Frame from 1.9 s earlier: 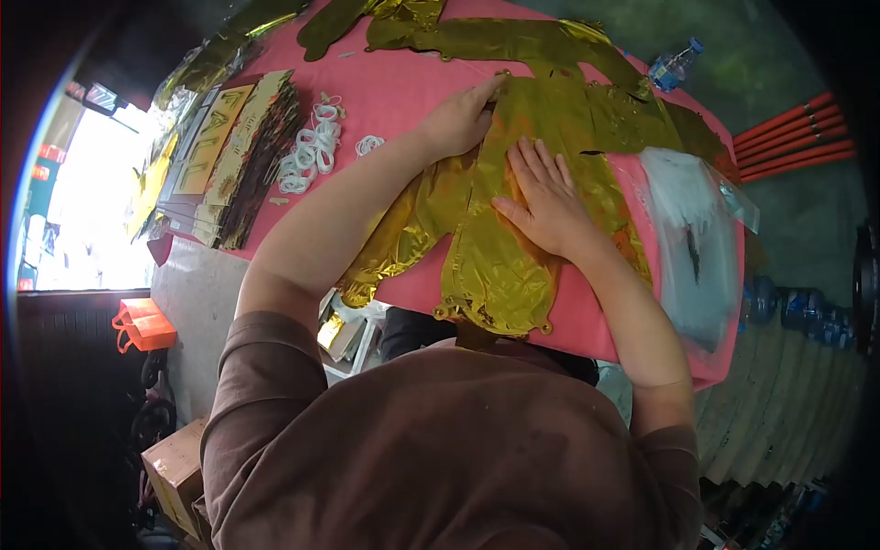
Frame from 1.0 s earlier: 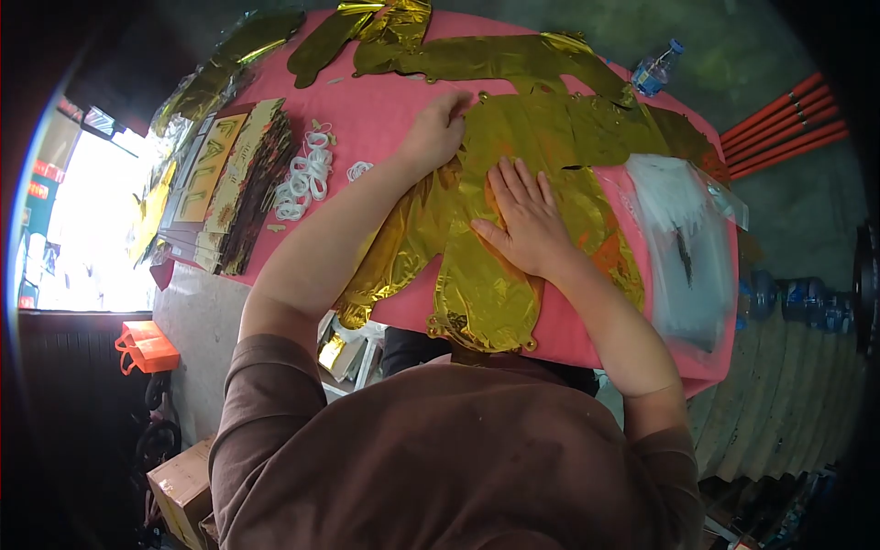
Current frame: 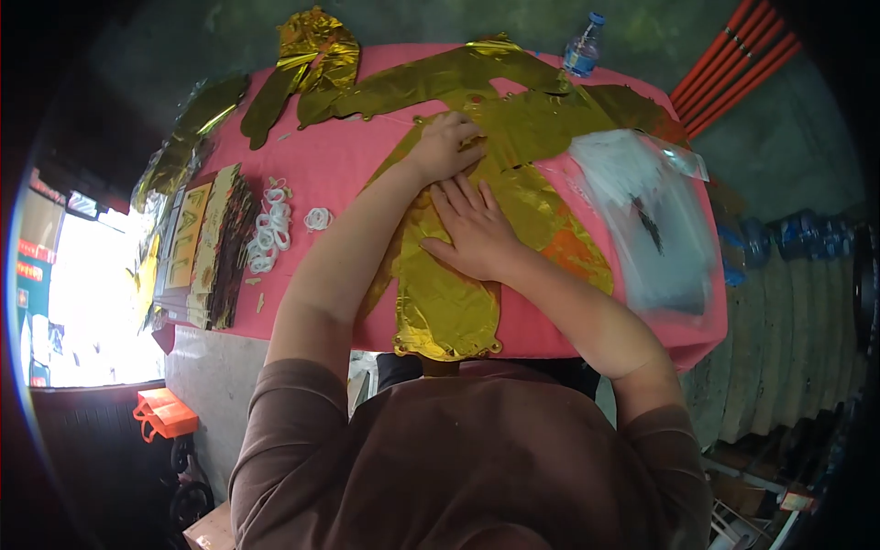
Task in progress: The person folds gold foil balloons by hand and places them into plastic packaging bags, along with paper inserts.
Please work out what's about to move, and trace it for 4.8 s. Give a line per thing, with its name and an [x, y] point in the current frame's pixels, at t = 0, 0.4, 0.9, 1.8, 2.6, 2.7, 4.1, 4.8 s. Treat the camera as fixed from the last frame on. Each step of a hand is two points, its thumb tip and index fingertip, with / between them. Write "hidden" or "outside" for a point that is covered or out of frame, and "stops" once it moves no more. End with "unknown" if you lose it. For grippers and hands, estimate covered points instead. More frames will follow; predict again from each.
gold foil balloon: [454, 241] [462, 233] [464, 235] [450, 236] [446, 237] [446, 240] [441, 225] [447, 223]
left hand: [480, 152]/[482, 135] [485, 156]/[488, 135] [483, 155]/[490, 137] [466, 150]/[476, 135] [454, 148]/[461, 140] [454, 151]/[460, 145] [409, 75]/[409, 68] [494, 128]/[496, 108]
right hand: [428, 241]/[442, 183] [537, 199]/[548, 185] [554, 206]/[571, 207] [501, 164]/[503, 151] [503, 171]/[511, 137] [495, 187]/[504, 151] [458, 239]/[472, 186] [459, 241]/[473, 186]

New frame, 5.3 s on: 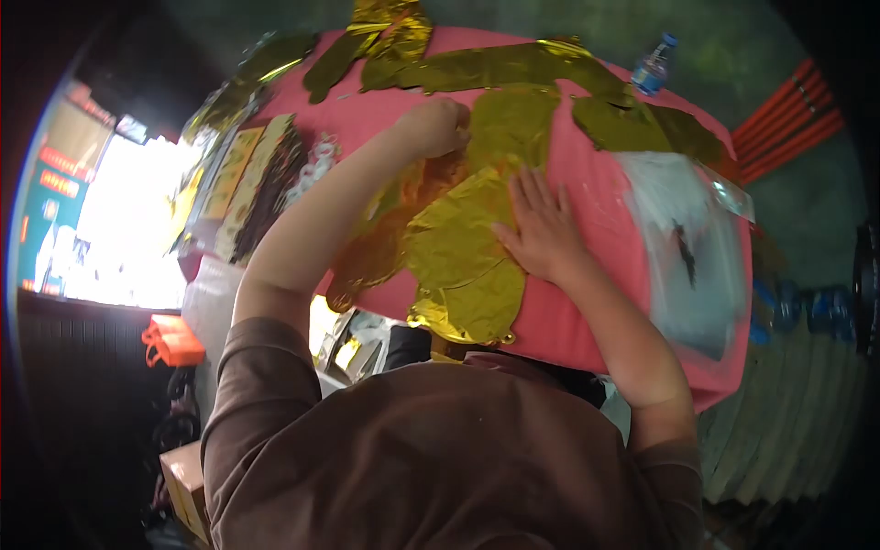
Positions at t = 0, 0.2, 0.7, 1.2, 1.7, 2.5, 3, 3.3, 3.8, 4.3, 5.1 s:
gold foil balloon: [470, 216] [462, 217] [461, 223] hidden hidden [469, 225] [489, 213] [489, 221] [486, 221] [486, 222] [479, 228]
left hand: [465, 136]/[457, 130] [424, 169]/[408, 151] [408, 194]/[395, 185] [327, 215]/[320, 208] [368, 326]/[372, 322] [384, 230]/[369, 229] [516, 286]/[498, 276] [472, 199]/[461, 187] [471, 232]/[476, 179] [463, 242]/[467, 184] [403, 320]/[412, 257]

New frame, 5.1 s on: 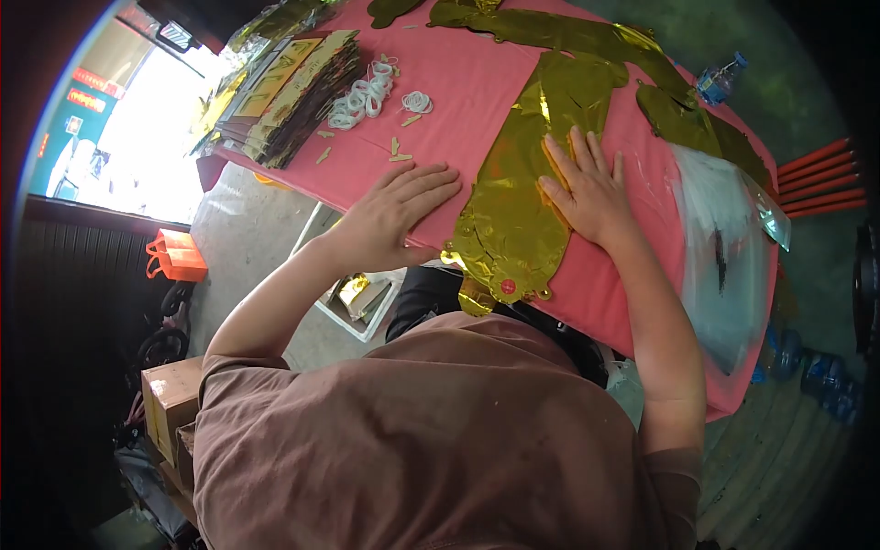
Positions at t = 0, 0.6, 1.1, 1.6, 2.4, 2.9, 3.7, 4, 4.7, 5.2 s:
gold foil balloon: [529, 176] [530, 210] [532, 208] [535, 215] [541, 149] [543, 146] [540, 140] stops
left hand: [435, 248]/[461, 182] [466, 239]/[493, 203] [469, 228]/[493, 217] [473, 202]/[494, 201] [507, 160]/[494, 159] [523, 228]/[546, 185] [523, 230]/[543, 185] [473, 156]/[482, 142] [480, 156]/[500, 135] [505, 142]/[502, 110]
right hand: [546, 181]/[552, 139] [532, 243]/[538, 189] [583, 237]/[574, 197] [560, 261]/[551, 236] [571, 182]/[576, 193] [570, 183]/[574, 195] [544, 193]/[557, 147] [540, 198]/[558, 148] unknown

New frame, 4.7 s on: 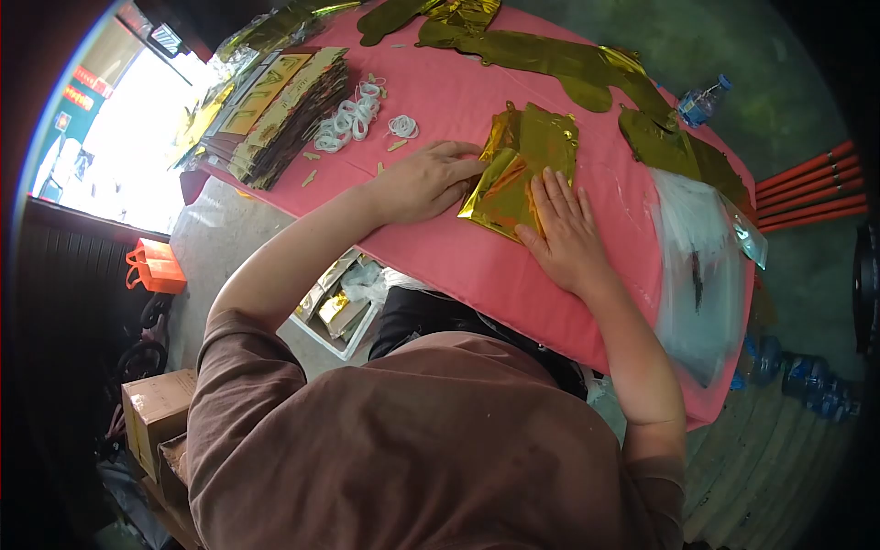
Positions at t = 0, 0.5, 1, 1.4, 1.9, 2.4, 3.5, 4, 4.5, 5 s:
gold foil balloon: [521, 168] [520, 170] [520, 169] [521, 169] [520, 167] [528, 181] [523, 232] [517, 246] stops
left hand: [465, 185]/[486, 164] [490, 170]/[488, 137] [484, 164]/[482, 126] [490, 150]/[476, 133] [493, 144]/[479, 139] [494, 145]/[483, 143] [483, 178]/[490, 172] [487, 205]/[514, 197] [489, 264]/[516, 244] [489, 267]/[513, 248]

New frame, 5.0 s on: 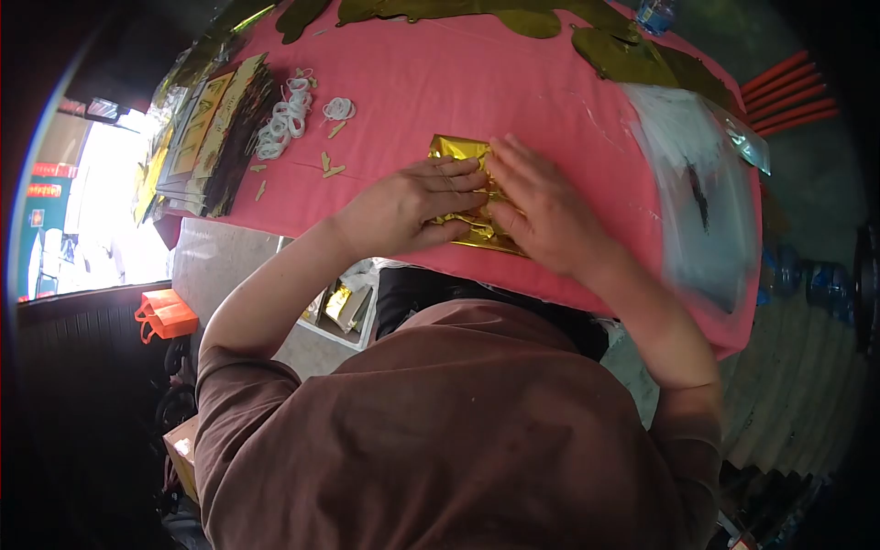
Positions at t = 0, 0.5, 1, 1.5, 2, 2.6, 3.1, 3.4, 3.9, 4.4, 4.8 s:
gold foil balloon: [481, 195] [477, 187] [463, 193] [462, 195] [463, 231] [477, 214] [494, 110] [503, 118] [509, 119] [515, 115] [516, 115]
left hand: [457, 229]/[478, 202] [448, 255]/[476, 206] [407, 148]/[420, 137] [393, 181]/[441, 156] [390, 256]/[432, 206] [419, 226]/[431, 199] [455, 143]/[476, 145] [429, 119]/[454, 128] [409, 111]/[434, 130] [254, 83]/[249, 74] [271, 63]/[255, 47]
right hand: [497, 206]/[491, 156] [482, 224]/[490, 155] [482, 225]/[490, 156] [482, 224]/[488, 155] [487, 267]/[479, 193] [562, 182]/[533, 150] [533, 134]/[516, 118] [538, 135]/[524, 129] [543, 130]/[532, 134] [550, 131]/[540, 122] [551, 130]/[540, 123]

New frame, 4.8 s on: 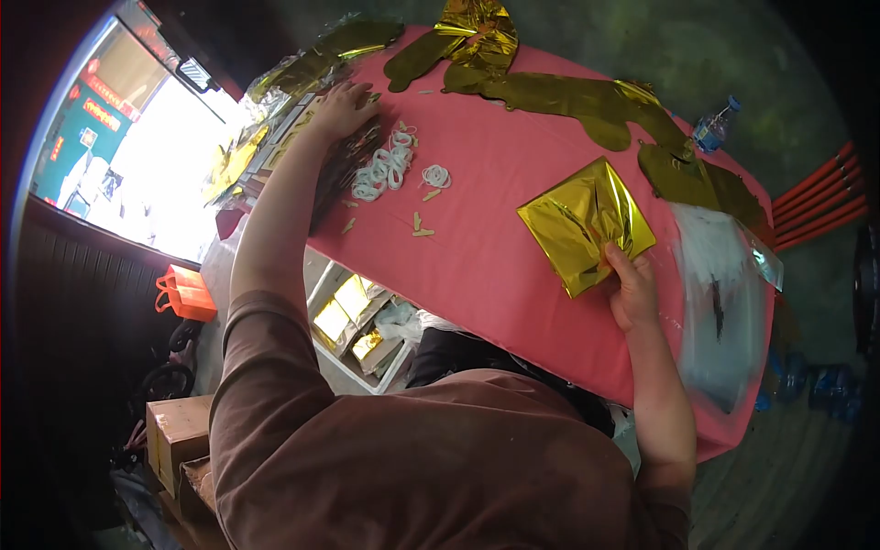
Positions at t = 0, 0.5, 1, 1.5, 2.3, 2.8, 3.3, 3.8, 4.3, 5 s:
gold foil balloon: [587, 225] [584, 225] [584, 226] [582, 226] [582, 226] [582, 225] [582, 226] [579, 226] [631, 212] [557, 263]
paper insert card: [293, 133] [293, 133] [293, 133] [293, 133] [293, 133] [293, 133] [296, 136] [288, 138] [447, 142] [489, 256]
left hand: [380, 107]/[366, 84] [375, 100]/[361, 80] [381, 109]/[370, 90] [377, 103]/[367, 83] [378, 107]/[371, 95] [389, 111]/[370, 102] [384, 100]/[366, 86] [344, 100]/[338, 88] [413, 11]/outside [471, 218]/[474, 175]
right hand: [612, 244]/[603, 236] [609, 244]/[601, 236] [608, 245]/[600, 237] [608, 246]/[601, 238] [608, 247]/[599, 238] [608, 245]/[600, 239] [608, 245]/[600, 238] [605, 248]/[596, 238] [650, 237]/[641, 225] [584, 270]/[573, 274]

